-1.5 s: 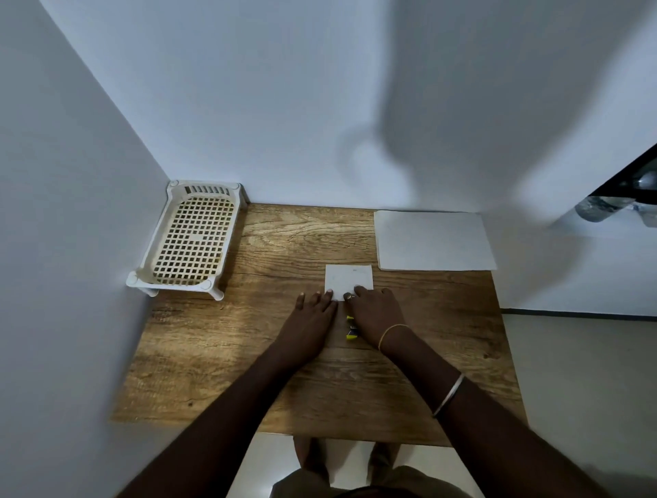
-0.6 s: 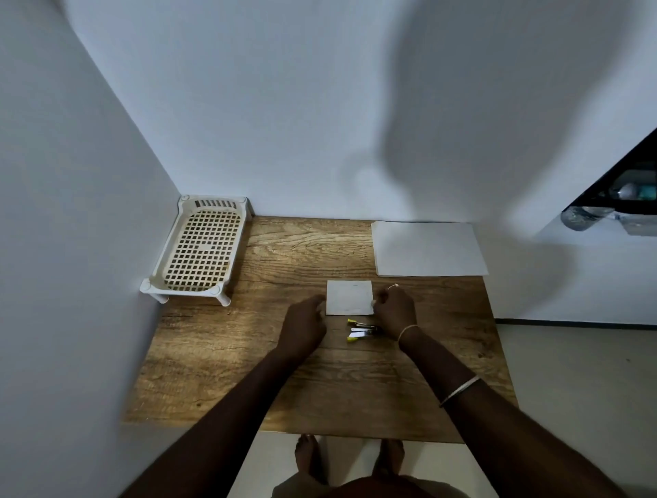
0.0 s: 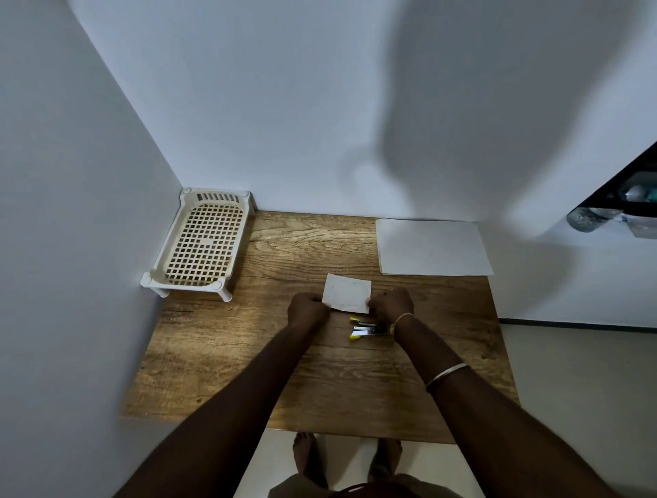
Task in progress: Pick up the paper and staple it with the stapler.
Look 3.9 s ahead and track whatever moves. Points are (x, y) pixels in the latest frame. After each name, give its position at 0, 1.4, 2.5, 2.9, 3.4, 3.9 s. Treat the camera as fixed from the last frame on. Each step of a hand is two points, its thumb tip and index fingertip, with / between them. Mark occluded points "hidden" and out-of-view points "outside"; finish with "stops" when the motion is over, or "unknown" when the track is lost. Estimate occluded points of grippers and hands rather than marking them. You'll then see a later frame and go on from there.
small white folded paper: (347, 294) (348, 205) (349, 202) (351, 202) (354, 202) (361, 202)
yellow-tipped metal stapler: (368, 329) (367, 329) (348, 238) (352, 232) (355, 233) (359, 233)
left hand: (327, 310)/(327, 301) (323, 226)/(323, 226) (323, 227)/(324, 227) (330, 226)/(329, 226) (334, 227)/(335, 227) (348, 211)/(348, 221)
right hand: (365, 303)/(370, 306) (369, 342)/(369, 319) (347, 241)/(342, 238) (353, 230)/(340, 239) (354, 230)/(342, 238) (359, 230)/(346, 233)

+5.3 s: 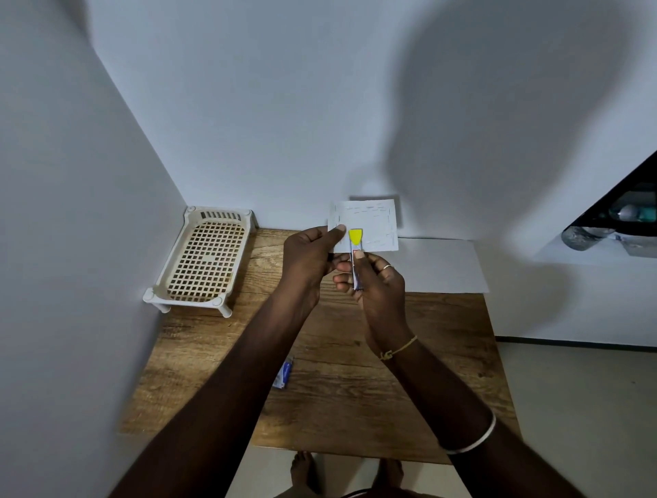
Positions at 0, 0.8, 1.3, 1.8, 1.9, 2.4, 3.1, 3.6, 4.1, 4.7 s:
small white folded paper: (362, 226) (367, 230) (357, 224) (358, 225) (357, 226) (358, 231) (358, 240) (359, 239) (357, 240) (355, 252)
yellow-tipped metal stapler: (357, 259) (368, 261) (368, 265) (369, 262) (369, 264) (367, 268) (372, 337) (372, 347) (379, 346) (379, 346)
left hand: (343, 231)/(346, 238) (347, 233)/(349, 239) (341, 229)/(340, 237) (339, 229)/(340, 233) (339, 229)/(339, 235) (340, 234)/(341, 239) (341, 243)/(340, 247) (341, 242)/(340, 247) (339, 243)/(340, 248) (332, 258)/(330, 260)
right hand: (360, 254)/(347, 256) (357, 263)/(365, 265) (352, 266)/(367, 269) (356, 262)/(365, 265) (358, 265)/(362, 267) (366, 265)/(359, 260) (378, 340)/(369, 327) (376, 353)/(369, 337) (389, 231)/(377, 244) (373, 256)/(374, 258)

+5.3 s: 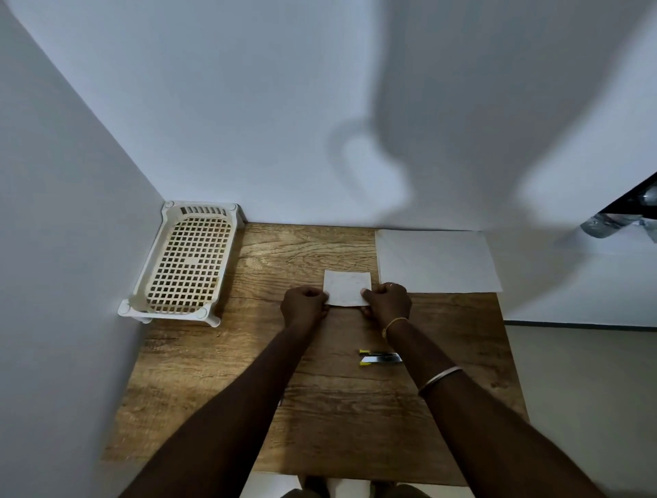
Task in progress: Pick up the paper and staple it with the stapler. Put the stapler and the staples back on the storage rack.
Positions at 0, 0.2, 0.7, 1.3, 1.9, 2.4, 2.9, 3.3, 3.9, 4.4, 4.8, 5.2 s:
small white folded paper: (347, 289) (347, 289) (347, 289) (347, 248) (348, 240) stops
left hand: (327, 296)/(325, 295) (327, 295)/(323, 295) (345, 333)/(340, 301) (346, 292)/(338, 258) (349, 282)/(339, 251) (339, 271)/(334, 246) (267, 363)/(275, 341) (277, 416)/(271, 368) (278, 411)/(276, 368) (278, 409)/(276, 372) (279, 415)/(277, 374) (280, 413)/(272, 376)
right hand: (362, 290)/(369, 295) (361, 292)/(372, 296) (349, 318)/(351, 302) (346, 270)/(351, 259) (349, 265)/(352, 252) (351, 266)/(352, 248) (311, 355)/(306, 337) (292, 388)/(288, 382) (286, 385)/(284, 382) (286, 386)/(282, 376) (283, 391)/(279, 383) (283, 367)/(281, 366)

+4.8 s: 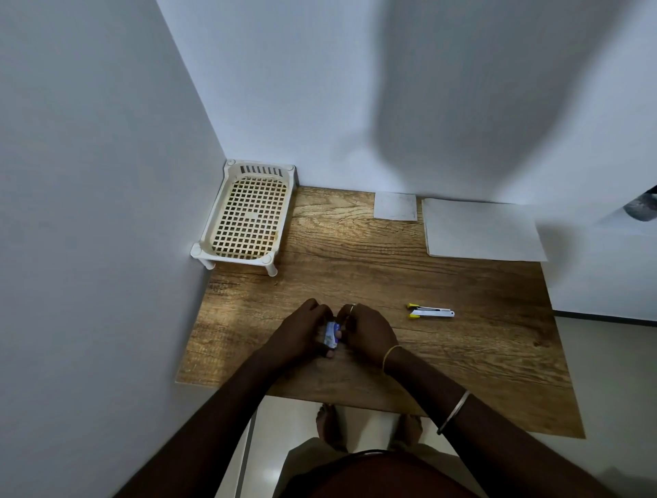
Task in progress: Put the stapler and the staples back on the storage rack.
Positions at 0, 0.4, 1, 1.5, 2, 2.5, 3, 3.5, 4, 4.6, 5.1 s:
small blue staple box: (332, 335) (332, 334) (331, 335) (333, 334) (333, 335) (334, 335) (345, 334) (391, 332) (432, 313) (432, 310) (425, 307)
left hand: (335, 354)/(332, 319) (337, 352)/(329, 320) (337, 352)/(333, 323) (339, 348)/(332, 321) (334, 348)/(333, 320) (347, 353)/(331, 309) (348, 343)/(346, 322) (391, 340)/(391, 320) (428, 316)/(431, 302) (429, 314)/(431, 295) (424, 309)/(425, 295)
right hand: (339, 334)/(337, 326) (339, 312)/(336, 313) (337, 319)/(336, 319) (340, 318)/(337, 318) (343, 326)/(337, 323) (367, 317)/(357, 309) (370, 339)/(362, 313) (405, 340)/(395, 318) (437, 318)/(434, 303) (438, 312)/(433, 289) (433, 311)/(424, 296)

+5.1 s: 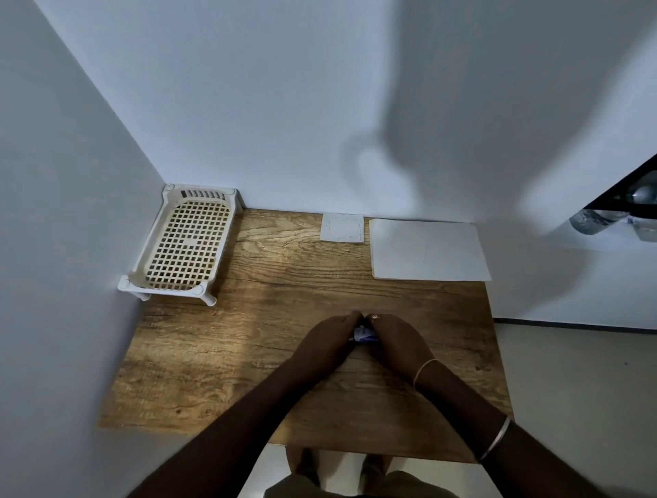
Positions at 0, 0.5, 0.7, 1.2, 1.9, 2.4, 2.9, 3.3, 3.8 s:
small blue staple box: (363, 335) (295, 282) (252, 255) (193, 208) (196, 209) (188, 206) (185, 235) (185, 247) (185, 247)
left hand: (360, 338)/(362, 322) (291, 291)/(293, 273) (249, 264)/(248, 250) (182, 219)/(187, 205) (190, 215)/(194, 197) (178, 216)/(187, 196) (175, 244)/(182, 227) (178, 253)/(182, 238) (181, 252)/(182, 238)
right hand: (371, 339)/(363, 323) (308, 287)/(300, 278) (267, 261)/(261, 253) (202, 216)/(199, 201) (203, 212)/(201, 200) (200, 207)/(196, 200) (188, 241)/(193, 232) (188, 255)/(192, 244) (185, 256)/(194, 246)

